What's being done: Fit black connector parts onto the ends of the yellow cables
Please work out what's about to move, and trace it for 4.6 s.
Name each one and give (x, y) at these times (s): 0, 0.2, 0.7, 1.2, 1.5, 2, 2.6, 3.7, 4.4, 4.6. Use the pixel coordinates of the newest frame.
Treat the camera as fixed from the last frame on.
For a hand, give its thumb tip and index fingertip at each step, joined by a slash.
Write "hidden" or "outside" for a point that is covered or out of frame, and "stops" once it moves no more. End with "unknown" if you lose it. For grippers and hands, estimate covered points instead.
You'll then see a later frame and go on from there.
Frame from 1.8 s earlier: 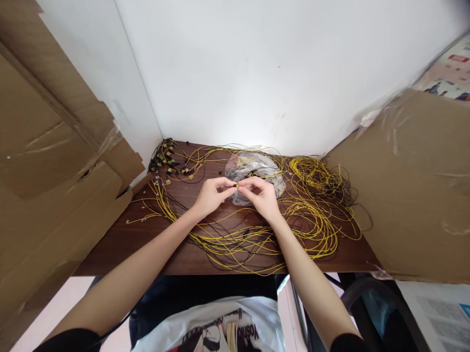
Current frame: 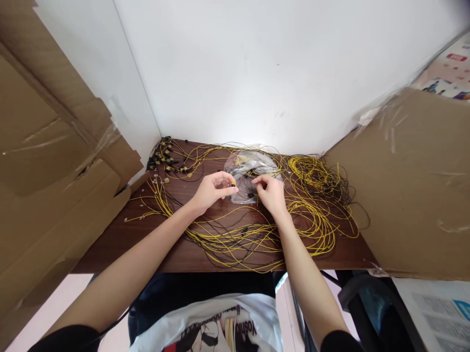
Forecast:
thin black cable: (255, 183) (256, 181) (250, 177) (247, 176) (251, 178) (250, 183) (250, 186) (241, 184) stops
right hand: (260, 184)/(251, 182) (261, 183)/(253, 181) (257, 183)/(247, 178) (255, 190)/(243, 175) (257, 185)/(250, 177) (254, 186)/(250, 183) (252, 187)/(250, 185) (240, 187)/(238, 184) stops

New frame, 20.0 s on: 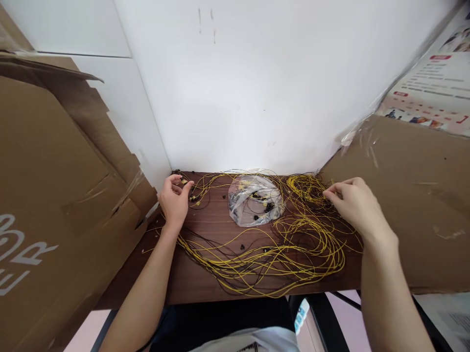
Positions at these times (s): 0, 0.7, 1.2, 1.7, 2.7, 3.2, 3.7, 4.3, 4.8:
thin black cable: (294, 190) (320, 178) (301, 139) (282, 173) (279, 174) (275, 173) (275, 175) (277, 177) (278, 179)
left hand: (192, 182)/(182, 177) (182, 181)/(171, 180) (178, 181)/(171, 183) (183, 183)/(177, 187) unknown

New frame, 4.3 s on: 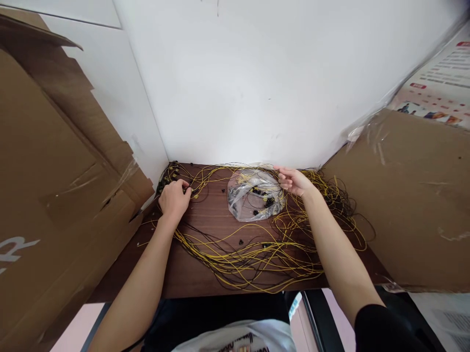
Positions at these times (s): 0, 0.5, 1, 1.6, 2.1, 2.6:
thin yellow cable: (250, 225) (250, 225) (250, 225) (235, 230) (248, 208) (255, 206)
right hand: (280, 171)/(276, 167) (278, 177)/(279, 174) (238, 237)/(235, 234) (236, 229)/(238, 232) (249, 207)/(248, 207) (257, 203)/(253, 202)

